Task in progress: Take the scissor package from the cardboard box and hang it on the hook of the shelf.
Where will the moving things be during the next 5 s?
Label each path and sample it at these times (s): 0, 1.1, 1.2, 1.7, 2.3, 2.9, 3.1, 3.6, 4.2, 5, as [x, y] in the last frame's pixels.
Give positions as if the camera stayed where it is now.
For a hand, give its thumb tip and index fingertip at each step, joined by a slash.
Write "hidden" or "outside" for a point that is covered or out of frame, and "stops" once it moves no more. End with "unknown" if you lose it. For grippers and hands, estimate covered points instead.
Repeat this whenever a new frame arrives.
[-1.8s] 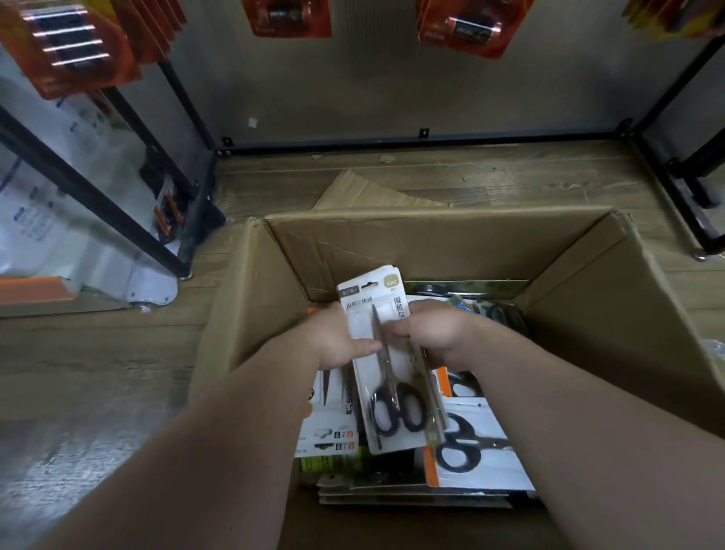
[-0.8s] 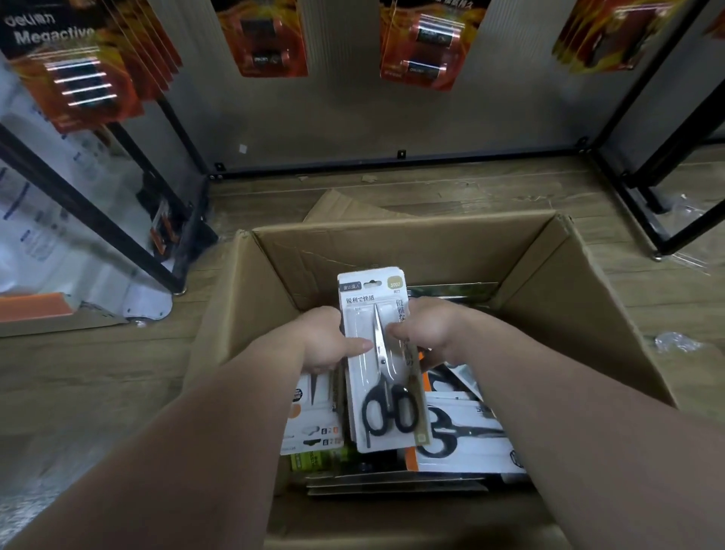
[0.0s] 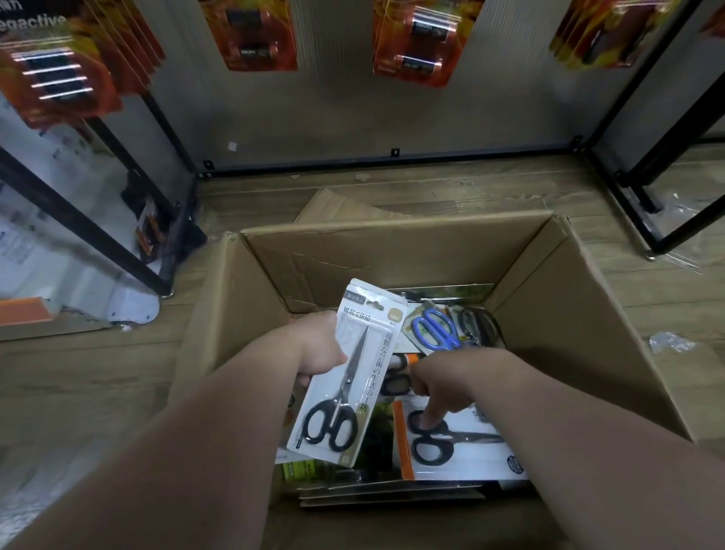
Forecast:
orange-trimmed black scissors pack: [459, 440] [369, 418] [363, 422] [356, 419] [377, 428] [342, 397] [339, 397] [347, 373] [353, 368] [344, 356]
white pack of black scissors: [349, 374] [347, 339] [349, 335] [346, 343] [342, 375] [343, 345] hidden hidden hidden hidden
left hand: [343, 352]/[346, 341] [343, 329]/[348, 326] [342, 327]/[347, 326] [341, 332]/[348, 339] [347, 344]/[351, 351] [364, 331]/[352, 352] [370, 355]/[359, 344] [356, 341]/[360, 340] [353, 346]/[357, 345] [342, 333]/[351, 333]
right hand: [423, 424]/[423, 395] [334, 384]/[314, 366] [328, 384]/[310, 370] [331, 391]/[320, 366] [407, 366]/[386, 348] [388, 335]/[356, 314] [381, 331]/[358, 300] [371, 333]/[394, 289] [395, 287]/[407, 288] [449, 358]/[448, 322]

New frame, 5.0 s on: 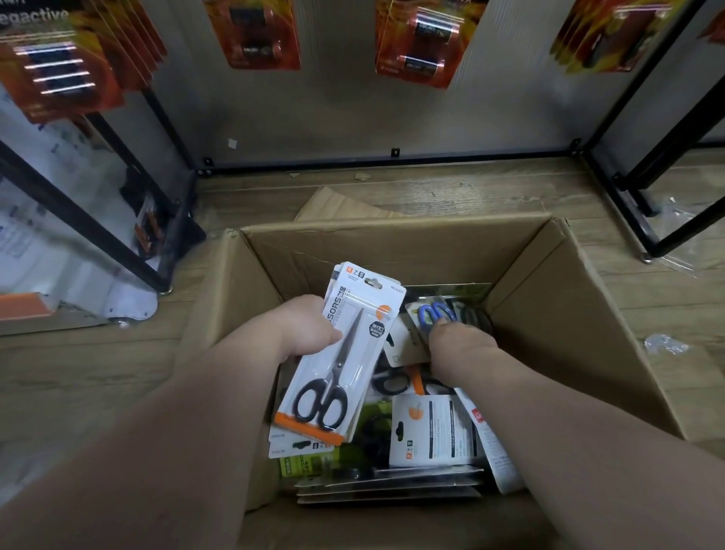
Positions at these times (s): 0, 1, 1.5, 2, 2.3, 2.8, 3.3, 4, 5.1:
orange-trimmed black scissors pack: [343, 355] [340, 352] [346, 354] [341, 353] [340, 350] [336, 347] [348, 342] [352, 312] hidden
blue scissors pack: [442, 323] [439, 345] [442, 334] [435, 320] [433, 335] [450, 340] [388, 361] [406, 318] hidden
left hand: [341, 332]/[350, 332] [331, 321]/[336, 329] [346, 327]/[349, 335] [340, 323]/[344, 331] [335, 322]/[345, 329] [327, 319]/[337, 327] [370, 326]/[367, 322] [373, 310]/[376, 292] unknown
right hand: [447, 358]/[447, 322] [482, 354]/[473, 318] [463, 342]/[473, 344] [472, 332]/[471, 330] [477, 333]/[477, 332] [494, 306]/[487, 310] [405, 327]/[413, 319] [402, 281]/[394, 288] unknown

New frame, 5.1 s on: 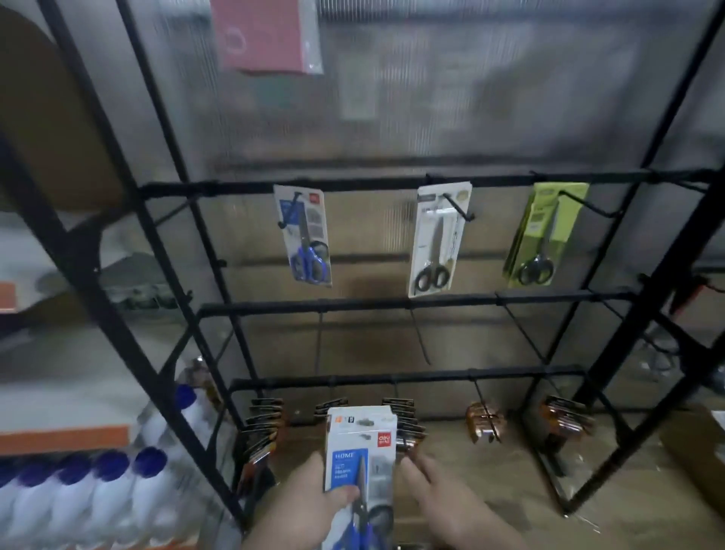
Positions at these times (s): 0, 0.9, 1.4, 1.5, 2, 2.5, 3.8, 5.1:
orange-trimmed black scissors pack: [351, 465] [223, 278] [189, 282] [187, 285] [194, 298] [159, 309] [160, 306] [193, 311]
blue scissors pack: [360, 493] [259, 275] [230, 275] [228, 281] [252, 290] [280, 286] [275, 285] [299, 226]
stack of white scissors packs: hidden hidden hidden hidden hidden [132, 287] [134, 278] [170, 290]
left hand: [364, 490]/[354, 454] [259, 252]/[261, 238] [226, 258]/[224, 237] [221, 273]/[219, 240] [203, 285]/[213, 262] [134, 301]/[157, 277] [144, 296]/[158, 276] [176, 303]/[192, 281]
right hand: [401, 452]/[402, 442] [285, 285]/[303, 281] [276, 273]/[283, 282] [278, 278]/[287, 288] [291, 279]/[285, 296] [313, 281]/[301, 277] [304, 281]/[295, 275] [313, 229]/[327, 254]

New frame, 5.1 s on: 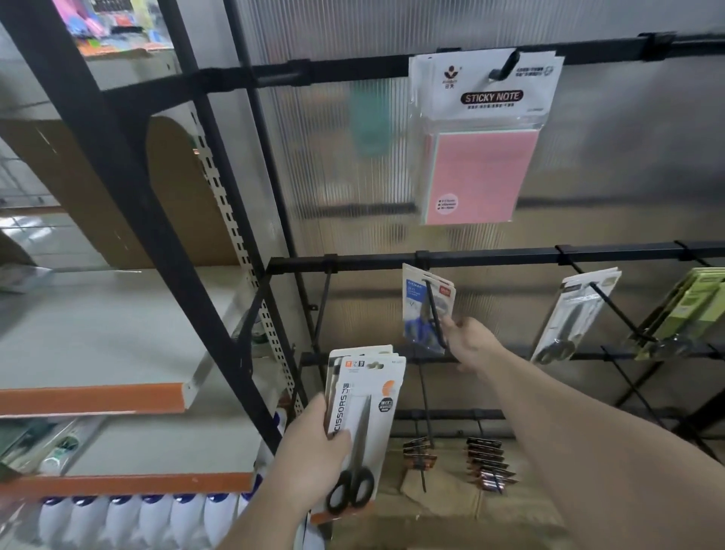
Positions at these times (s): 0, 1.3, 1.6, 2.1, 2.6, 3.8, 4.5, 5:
orange-trimmed black scissors pack: [362, 433] [550, 491] [598, 490] [582, 490] [650, 476] outside outside outside
white pack of black scissors: hidden hidden [535, 470] [520, 476] [567, 472] outside outside outside
stack of white scissors packs: [336, 408] [507, 458] [527, 465] [513, 471] [559, 465] outside outside outside
left hand: [346, 425]/[353, 396] [539, 477]/[539, 439] [554, 465]/[561, 432] [540, 456]/[550, 423] [561, 442]/[567, 412] outside outside outside
right hand: [441, 311]/[449, 330] [562, 447]/[563, 444] [616, 445]/[620, 454] [603, 448]/[612, 465] [674, 439]/[694, 457] outside outside outside

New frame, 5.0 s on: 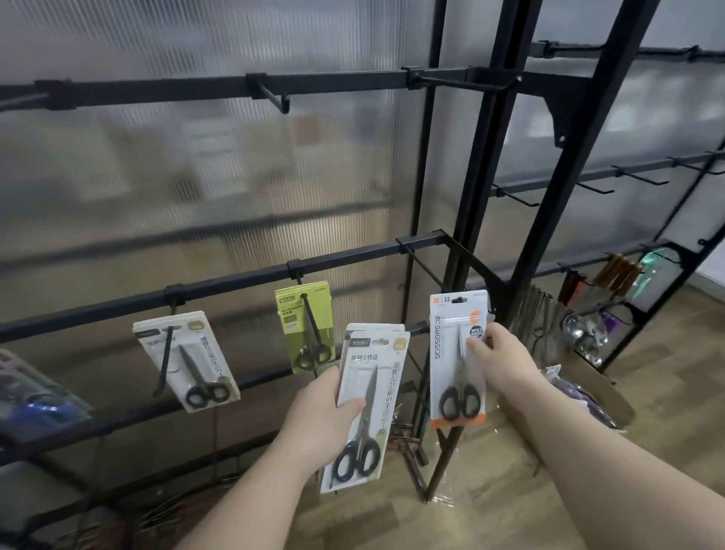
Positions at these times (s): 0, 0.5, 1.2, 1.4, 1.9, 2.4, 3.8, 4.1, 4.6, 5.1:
orange-trimmed black scissors pack: [458, 358] [447, 345] [459, 362] [457, 361] [467, 362] [440, 343] [419, 299] [413, 299] stops
white pack of black scissors: [365, 408] [365, 409] [377, 415] [378, 411] [388, 409] [380, 404] [359, 424] [362, 438] [314, 447] [285, 462]
stack of white scissors packs: [361, 404] [362, 405] [374, 411] [375, 407] [385, 405] [377, 400] [355, 420] [358, 434] [309, 443] [275, 458]
left hand: [360, 395]/[370, 373] [360, 396]/[370, 374] [370, 402]/[380, 382] [372, 398]/[381, 378] [381, 396]/[390, 376] [374, 391]/[383, 373] [351, 411]/[361, 394] [356, 427]/[363, 405] [306, 431]/[310, 404] [273, 446]/[271, 421]
right hand: [472, 337]/[474, 346] [458, 330]/[457, 334] [470, 334]/[462, 328] [470, 333]/[461, 329] [479, 328]/[469, 324] [455, 316]/[451, 320] [423, 336]/[426, 335] [406, 380]/[405, 389] [357, 410]/[359, 436] [302, 444]/[303, 426]

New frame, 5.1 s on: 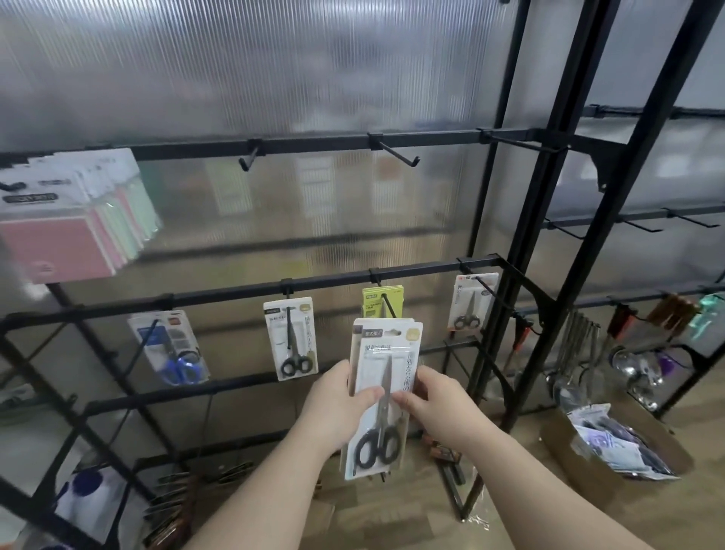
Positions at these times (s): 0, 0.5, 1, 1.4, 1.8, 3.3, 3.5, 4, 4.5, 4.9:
white pack of black scissors: [383, 400] [343, 410] [297, 418] [286, 416] [273, 414] [277, 432] [273, 436] [272, 432] [269, 436] [275, 416]
stack of white scissors packs: [376, 397] [330, 407] [268, 407] [236, 408] [216, 419] [205, 439] [203, 443] [211, 446] [204, 454] [208, 424]
left hand: [379, 385]/[377, 368] [318, 367]/[335, 377] [266, 377]/[287, 378] [229, 392]/[247, 375] [202, 406]/[215, 383] [188, 426]/[202, 411] [189, 429]/[202, 411] [203, 432]/[218, 419] [195, 441]/[210, 429] [199, 418]/[209, 399]
right hand: [393, 392]/[392, 382] [360, 397]/[358, 393] [318, 404]/[317, 408] [301, 408]/[305, 415] [288, 405]/[290, 411] [293, 422]/[298, 431] [291, 425]/[298, 434] [285, 423]/[291, 428] [284, 424]/[291, 432] [287, 411]/[299, 415]

